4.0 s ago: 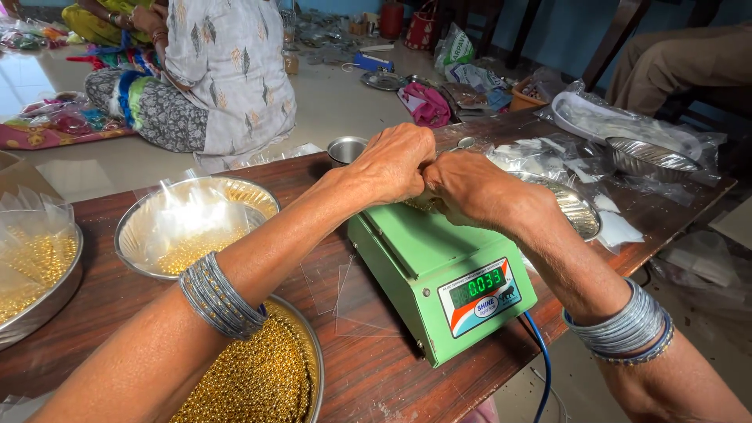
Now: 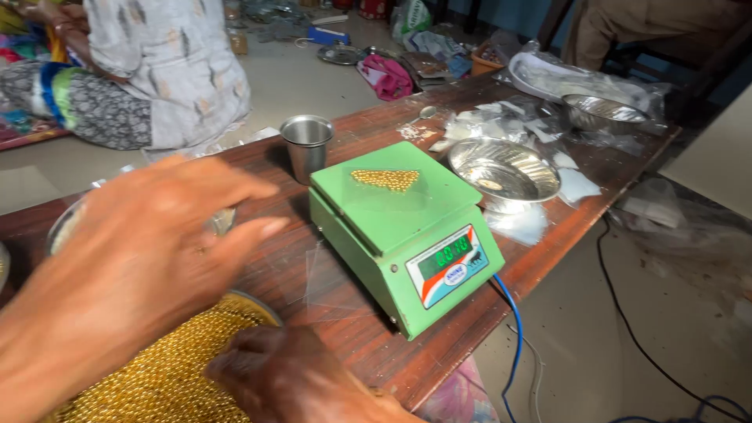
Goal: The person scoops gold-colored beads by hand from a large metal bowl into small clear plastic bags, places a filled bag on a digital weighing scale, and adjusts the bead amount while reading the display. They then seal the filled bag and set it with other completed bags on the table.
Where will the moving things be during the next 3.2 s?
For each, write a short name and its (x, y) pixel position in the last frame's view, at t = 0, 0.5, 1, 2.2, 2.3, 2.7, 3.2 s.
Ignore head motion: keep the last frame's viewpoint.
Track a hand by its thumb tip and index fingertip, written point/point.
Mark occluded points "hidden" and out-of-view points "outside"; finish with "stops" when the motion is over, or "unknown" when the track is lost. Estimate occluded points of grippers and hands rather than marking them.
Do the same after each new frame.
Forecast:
small clear plastic bag of gold beads: (385, 186) (401, 184) (337, 135) (173, 141) (174, 138) (210, 169) (188, 170)
left hand: (270, 233)/(265, 193) (368, 208)/(369, 169) (308, 115)/(313, 122) (144, 118)/(154, 126) (149, 115)/(156, 121) (194, 148)/(204, 146) (199, 124)/(187, 138)
right hand: (245, 398)/(239, 396) (338, 398)/(321, 397) (385, 377)/(375, 364) unknown

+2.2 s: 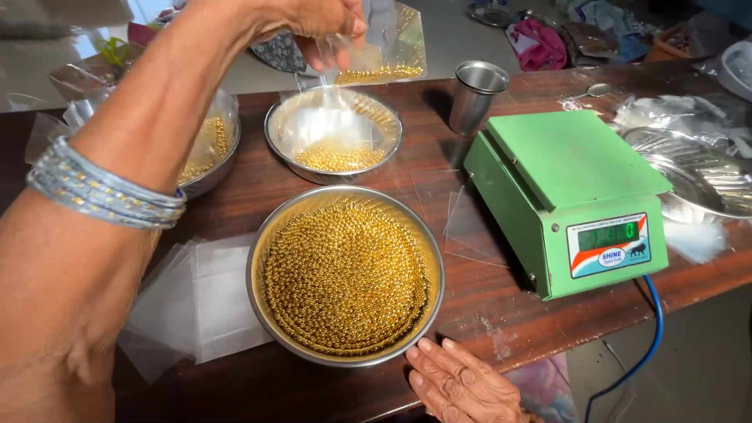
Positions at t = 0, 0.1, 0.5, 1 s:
small clear plastic bag of gold beads: (376, 53) (376, 50) (395, 87) (370, 86)
left hand: (356, 27)/(359, 37) (359, 25)/(360, 33) (384, 65)/(391, 65) (388, 45)/(373, 57)

